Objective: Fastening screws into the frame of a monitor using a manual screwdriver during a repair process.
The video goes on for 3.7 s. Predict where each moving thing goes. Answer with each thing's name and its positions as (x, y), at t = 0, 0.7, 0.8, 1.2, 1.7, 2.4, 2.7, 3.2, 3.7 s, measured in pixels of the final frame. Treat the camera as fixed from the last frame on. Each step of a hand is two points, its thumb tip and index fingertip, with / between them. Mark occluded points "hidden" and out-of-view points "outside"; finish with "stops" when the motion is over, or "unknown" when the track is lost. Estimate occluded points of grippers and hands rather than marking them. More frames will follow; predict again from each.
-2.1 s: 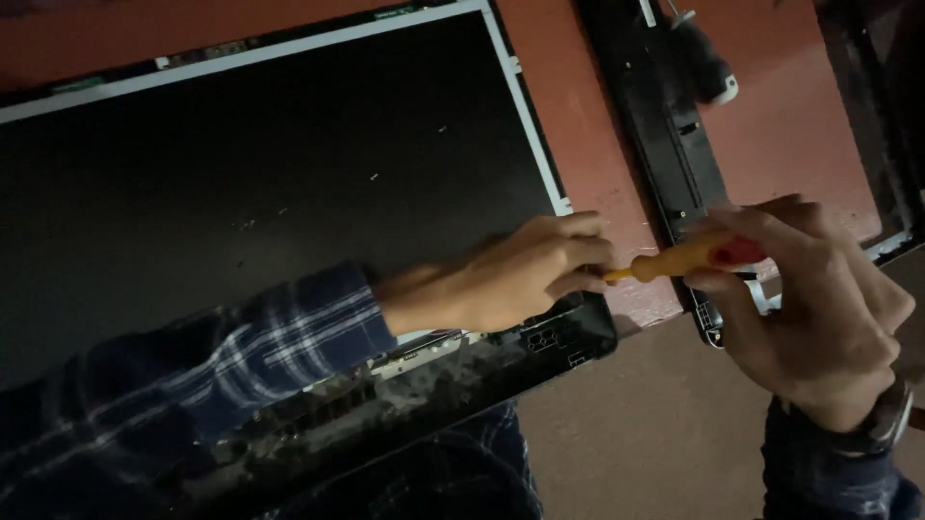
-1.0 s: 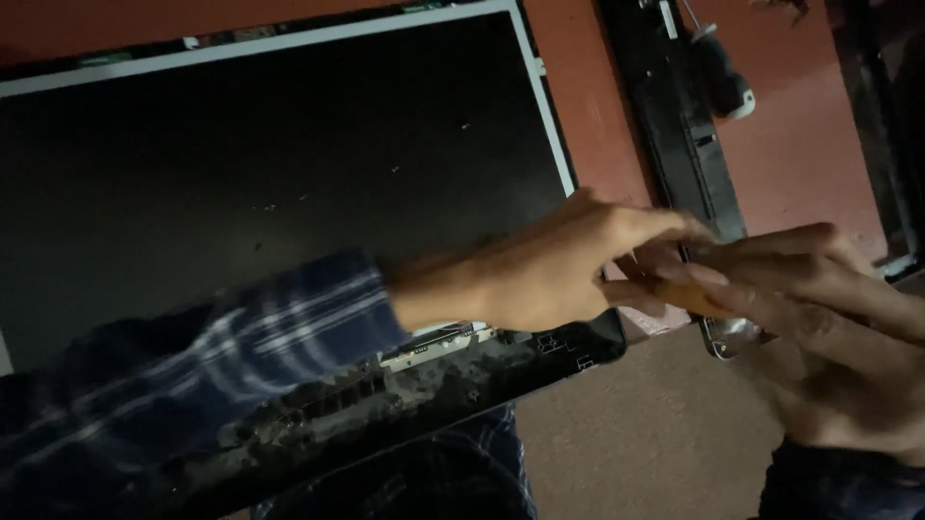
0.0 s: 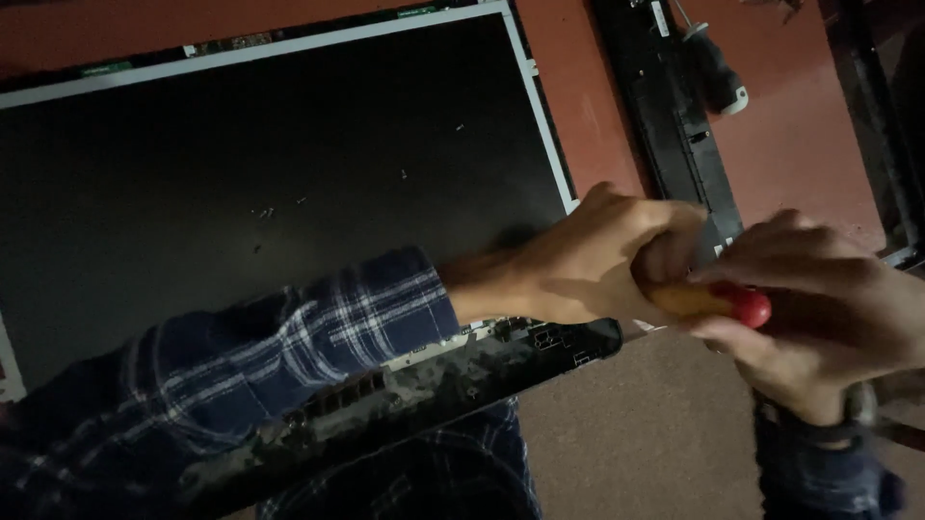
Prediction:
yellow screwdriver with red cap: (694, 299) (682, 275) (683, 277) (670, 266) (688, 270) (694, 274) (678, 264) (673, 267) (678, 255)
left hand: (708, 321)/(678, 287) (671, 332)/(725, 251) (673, 315)/(705, 264) (687, 339)/(699, 251) (666, 323)/(735, 189) (675, 320)/(744, 158) (661, 312)/(742, 160) (674, 308)/(722, 193) (600, 307)/(634, 261)
right hand: (692, 337)/(677, 303) (748, 244)/(721, 239) (747, 307)/(721, 267) (680, 263)/(729, 259) (772, 283)/(746, 243) (727, 285)/(778, 248) (705, 283)/(665, 295) (683, 314)/(714, 255) (706, 275)/(718, 228)

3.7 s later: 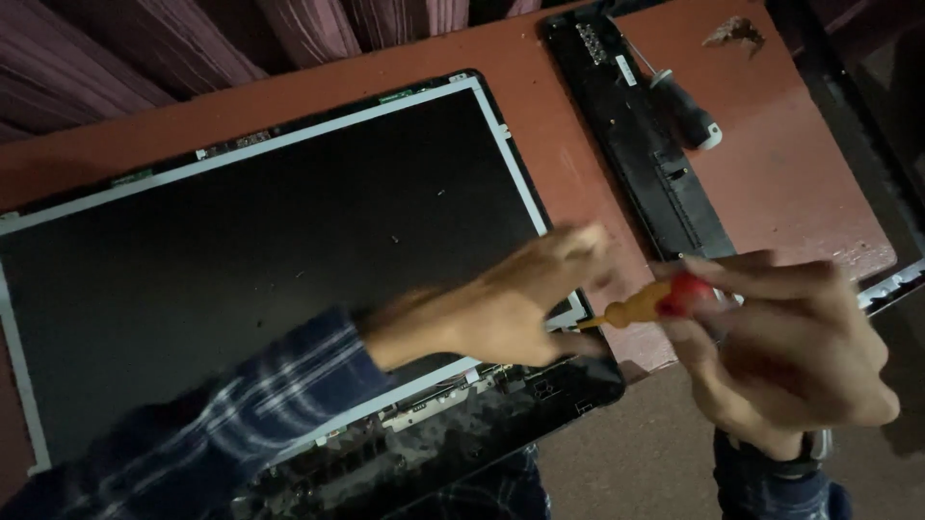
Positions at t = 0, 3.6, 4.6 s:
yellow screwdriver with red cap: (643, 305) (630, 280) (670, 258)
left hand: (588, 355)/(615, 307) (282, 368)/(286, 319) (419, 293)/(431, 266)
right hand: (672, 322)/(675, 278) (740, 303)/(731, 208) (751, 292)/(738, 202)

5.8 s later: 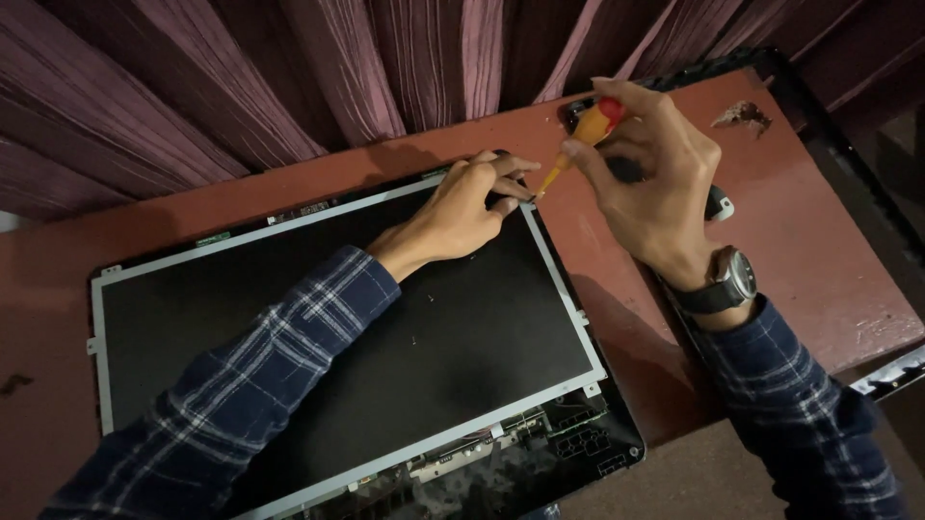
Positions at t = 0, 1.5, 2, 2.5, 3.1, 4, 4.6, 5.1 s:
yellow screwdriver with red cap: (581, 143) (559, 143) (571, 134) (569, 139) (572, 138) (564, 147) (556, 147) (564, 144)
left hand: (511, 204)/(539, 163) (574, 181)/(574, 101) (599, 157)/(577, 50) (586, 161)/(593, 105) (589, 161)/(591, 116) (589, 167)/(577, 50) (581, 157)/(559, 55) (465, 279)/(454, 259)
right hand: (561, 137)/(599, 84) (564, 118)/(566, 72) (562, 107)/(613, 95) (569, 125)/(557, 95) (569, 126)/(574, 100) (547, 122)/(583, 113) (550, 135)/(583, 127) (550, 158)/(554, 100)

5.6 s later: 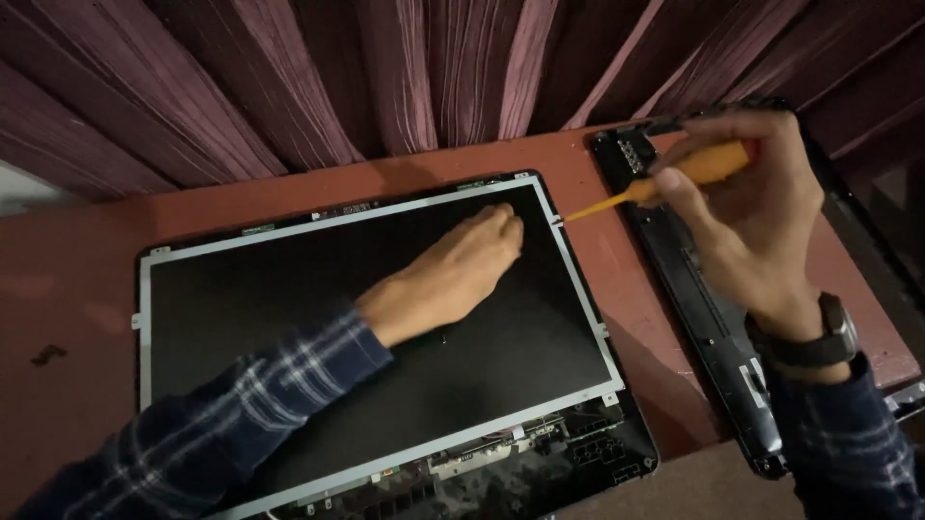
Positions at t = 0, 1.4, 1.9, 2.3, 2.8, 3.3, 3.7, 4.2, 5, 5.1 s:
yellow screwdriver with red cap: (672, 178) (622, 81) (570, 119) (558, 119) (541, 110) (545, 113) (542, 122) (548, 117) (551, 118) (559, 114)
tiny dark screw: hidden (535, 138) (522, 176) stops
left hand: (489, 261)/(518, 232) (527, 151)/(526, 128) (496, 181)/(526, 140) (495, 184)/(528, 141) (566, 123)/(552, 54) (560, 132)/(544, 36) (571, 140)/(551, 58) (557, 130)/(562, 93) (574, 139)/(559, 91) (569, 128)/(560, 106)
right hand: (661, 172)/(700, 135) (598, 65)/(652, 38) (544, 116)/(580, 79) (531, 117)/(560, 73) (512, 85)/(566, 73) (540, 89)/(548, 71) (540, 78)/(576, 96) (554, 97)/(546, 73) (535, 99)/(581, 97) (541, 103)/(576, 86)

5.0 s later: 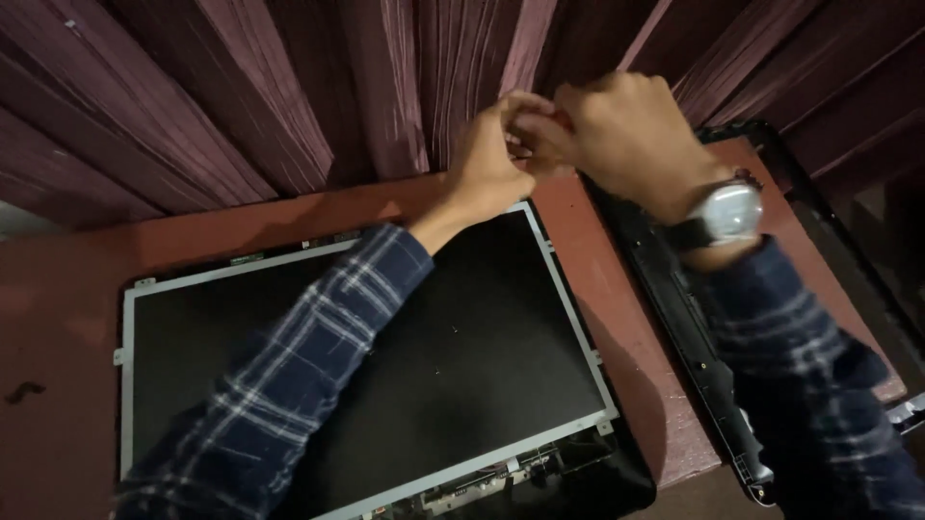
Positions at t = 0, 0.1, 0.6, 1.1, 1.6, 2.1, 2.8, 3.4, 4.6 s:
yellow screwdriver with red cap: (545, 147) (553, 143) (552, 147) (528, 164) (494, 292) (394, 291) (149, 293) outside outside
tiny dark screw: hidden hidden hidden hidden hidden (319, 362) outside (127, 272) outside
left hand: (567, 167)/(552, 120) (562, 156)/(554, 135) (571, 171)/(563, 126) (471, 178)/(455, 102) (429, 358)/(440, 296) (310, 381)/(325, 359) outside (123, 281)/(136, 270) (54, 251)/outside
right hand: (529, 130)/(574, 128) (535, 133)/(569, 117) (552, 125)/(561, 130) (522, 182)/(523, 131) (506, 291)/(501, 246) (407, 291)/(423, 214) (129, 293)/(141, 176) outside outside

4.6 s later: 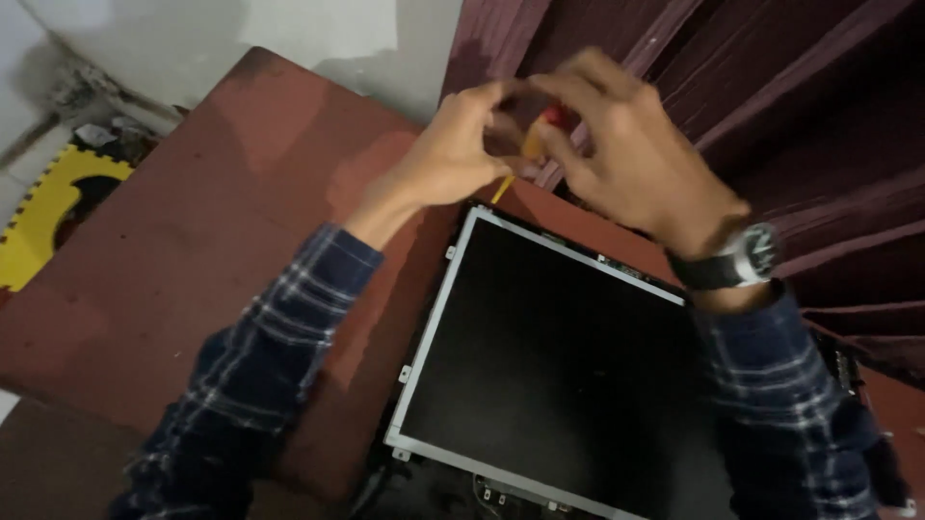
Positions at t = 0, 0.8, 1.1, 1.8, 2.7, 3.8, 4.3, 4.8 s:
yellow screwdriver with red cap: (530, 147) (543, 146) (537, 142) (536, 154) (526, 152) (530, 176) (722, 408) (763, 424)
left hand: (545, 176)/(550, 100) (540, 168)/(563, 84) (552, 153)/(554, 66) (554, 165)/(562, 80) (547, 188)/(573, 75) (532, 171)/(551, 86) (608, 360)/(585, 348) (616, 414)/(614, 381)
right hand: (537, 127)/(526, 98) (538, 140)/(527, 122) (539, 120)/(531, 88) (521, 142)/(535, 111) (525, 145)/(558, 136) (523, 163)/(528, 140) (719, 418)/(709, 399) (769, 428)/(754, 415)

